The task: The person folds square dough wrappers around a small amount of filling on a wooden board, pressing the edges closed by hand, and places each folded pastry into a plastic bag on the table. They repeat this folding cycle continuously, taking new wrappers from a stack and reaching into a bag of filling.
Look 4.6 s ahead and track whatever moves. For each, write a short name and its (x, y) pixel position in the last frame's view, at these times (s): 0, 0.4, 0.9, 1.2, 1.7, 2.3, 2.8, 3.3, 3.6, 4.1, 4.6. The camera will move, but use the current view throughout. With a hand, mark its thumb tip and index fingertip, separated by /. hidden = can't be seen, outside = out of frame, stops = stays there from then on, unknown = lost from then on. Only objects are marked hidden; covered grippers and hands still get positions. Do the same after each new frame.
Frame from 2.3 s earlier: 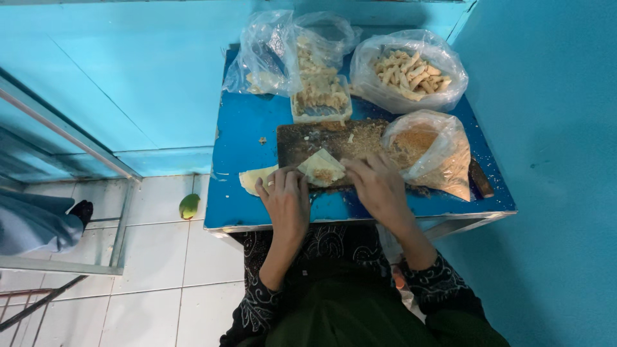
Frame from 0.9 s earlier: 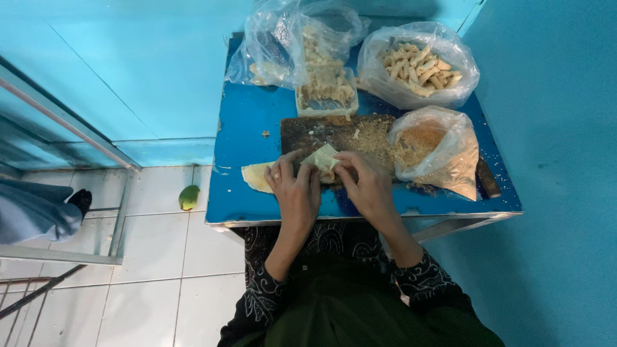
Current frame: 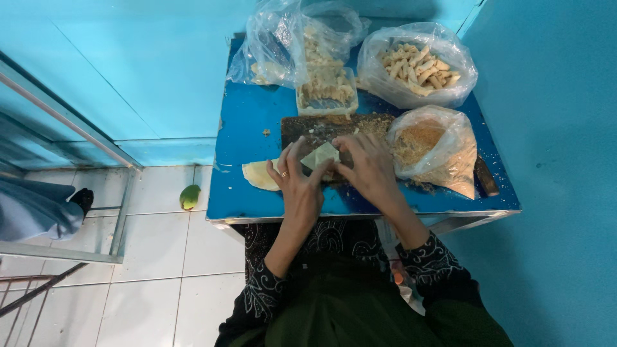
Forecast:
left hand: (314, 175)/(329, 163) (317, 174)/(327, 168) (318, 175)/(327, 166) (316, 176)/(327, 168) (313, 172)/(320, 156) (314, 169)/(310, 167) (313, 163)/(309, 156) (312, 163)/(310, 160) (314, 162)/(310, 155) (311, 167)/(311, 161) (300, 160)/(292, 154)
right hand: (337, 167)/(337, 143) (347, 157)/(346, 139) (340, 157)/(343, 150) (340, 155)/(345, 148) (343, 170)/(338, 161) (329, 184)/(329, 166) (323, 163)/(332, 156) (325, 164)/(330, 161) (320, 160)/(326, 154) (328, 164)/(325, 159) (327, 164)/(329, 160)

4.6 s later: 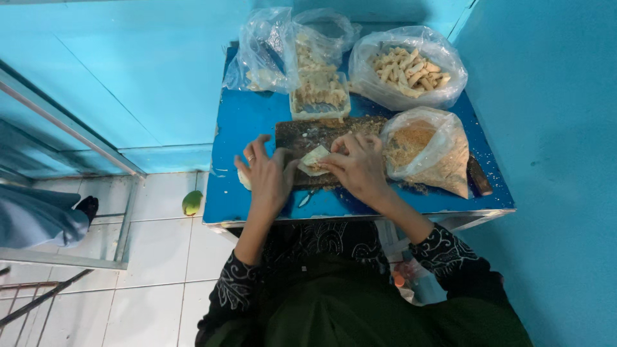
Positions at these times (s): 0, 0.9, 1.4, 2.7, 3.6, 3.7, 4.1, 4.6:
left hand: (296, 164)/(288, 158) (297, 167)/(291, 160) (306, 162)/(307, 149) (313, 168)/(311, 164) (310, 166)/(308, 159) (310, 160)/(308, 156) (311, 158)/(308, 154) (311, 165)/(312, 161)

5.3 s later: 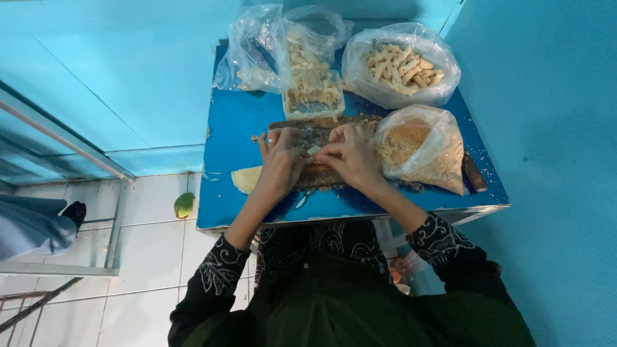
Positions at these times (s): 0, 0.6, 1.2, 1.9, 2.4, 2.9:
right hand: (317, 162)/(321, 156) (317, 171)/(320, 164) (316, 170)/(319, 164) (328, 171)/(328, 161) (320, 165)/(323, 160) (318, 171)/(322, 163)

